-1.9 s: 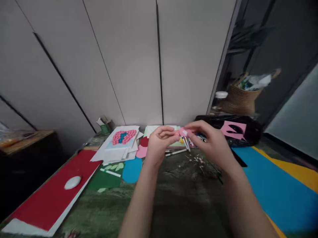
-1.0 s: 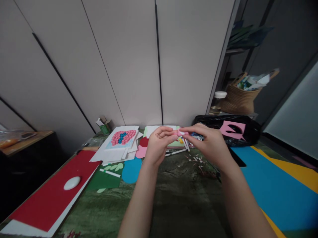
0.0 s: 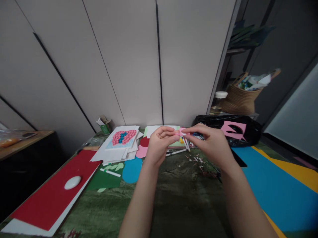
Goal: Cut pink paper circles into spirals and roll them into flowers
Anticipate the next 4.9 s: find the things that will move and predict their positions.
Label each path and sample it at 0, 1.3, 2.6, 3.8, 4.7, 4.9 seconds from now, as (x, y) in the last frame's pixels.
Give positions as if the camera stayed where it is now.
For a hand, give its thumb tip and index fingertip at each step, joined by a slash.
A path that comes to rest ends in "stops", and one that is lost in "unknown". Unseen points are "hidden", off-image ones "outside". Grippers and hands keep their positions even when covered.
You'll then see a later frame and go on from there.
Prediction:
pink paper spiral: (181, 133) (181, 133) (179, 129) (179, 130) (184, 139) (185, 141)
left hand: (179, 137)/(173, 131) (179, 136)/(173, 130) (178, 133)/(170, 129) (177, 134)/(170, 130) (185, 140)/(179, 130) (187, 142)/(181, 131)

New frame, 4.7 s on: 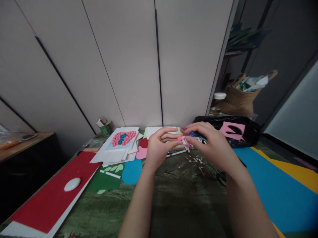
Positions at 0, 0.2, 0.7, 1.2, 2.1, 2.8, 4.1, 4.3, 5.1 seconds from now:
pink paper spiral: (182, 139) (184, 141) (181, 137) (179, 138) (184, 144) (188, 142) (181, 134) (181, 136) (176, 149)
left hand: (183, 141)/(178, 131) (185, 143)/(179, 132) (183, 141)/(177, 133) (182, 139)/(177, 132) (187, 148)/(190, 130) (191, 147)/(186, 139) (182, 139)/(178, 130) (181, 140)/(179, 129) (174, 149)/(181, 130)
right hand: (187, 137)/(185, 134) (187, 141)/(182, 129) (189, 135)/(186, 136) (185, 136)/(182, 135) (190, 145)/(184, 142) (193, 143)/(188, 141) (190, 140)/(185, 139) (190, 140)/(185, 140) (184, 147)/(181, 146)

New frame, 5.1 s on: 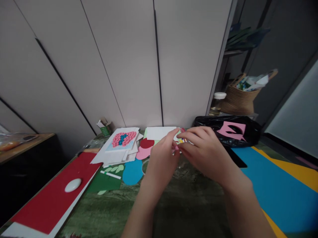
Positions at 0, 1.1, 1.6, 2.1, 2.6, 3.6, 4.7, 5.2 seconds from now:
pink paper spiral: (176, 149) (176, 150) (176, 149) (180, 140) (183, 140) (185, 151) (184, 146) (186, 151)
left hand: (174, 150)/(180, 130) (176, 150)/(181, 131) (175, 148)/(179, 130) (183, 141)/(174, 128) (186, 144)/(177, 129) (186, 154)/(188, 136) (186, 149)/(180, 139) (189, 156)/(185, 149)
right hand: (184, 148)/(181, 147) (183, 147)/(181, 146) (183, 146)/(181, 147) (191, 141)/(188, 139) (191, 141)/(188, 143) (191, 154)/(187, 152) (189, 147)/(186, 147) (190, 154)/(189, 153)

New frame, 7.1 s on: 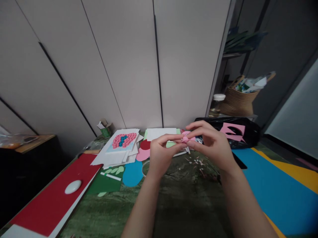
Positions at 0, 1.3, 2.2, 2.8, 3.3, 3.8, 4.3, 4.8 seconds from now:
left hand: (187, 144)/(185, 137) (184, 143)/(184, 140) (187, 145)/(186, 138) (183, 144)/(184, 142) (186, 146)/(186, 142) (180, 140)/(183, 139) (182, 142)/(176, 137) (187, 144)/(188, 139)

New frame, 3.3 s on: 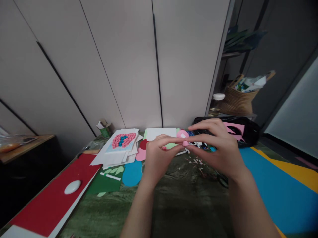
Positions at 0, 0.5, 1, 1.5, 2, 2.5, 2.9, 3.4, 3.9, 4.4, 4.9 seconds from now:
left hand: (185, 146)/(185, 141) (179, 140)/(182, 138) (181, 141)/(175, 137) (186, 144)/(187, 138) (185, 146)/(193, 143) (189, 146)/(192, 139) (187, 143)/(189, 139) (186, 144)/(185, 139) (187, 141)/(187, 137) (188, 144)/(186, 141) (191, 145)/(185, 139)
right hand: (190, 144)/(187, 142) (188, 139)/(183, 137) (188, 139)/(187, 138) (190, 140)/(188, 138) (194, 141)/(192, 139) (195, 141)/(193, 139) (192, 141)/(189, 137) (191, 141)/(190, 138) (192, 141)/(191, 138) (192, 141)/(190, 139) (191, 141)/(189, 140)

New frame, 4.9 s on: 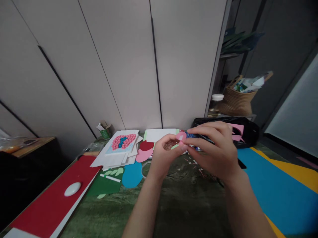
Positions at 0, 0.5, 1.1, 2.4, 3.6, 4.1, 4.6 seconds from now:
left hand: (188, 146)/(182, 140) (187, 145)/(180, 144) (182, 145)/(181, 144) (184, 144)/(184, 143) (183, 147)/(186, 145) (181, 142)/(184, 147) (181, 140)/(181, 138)

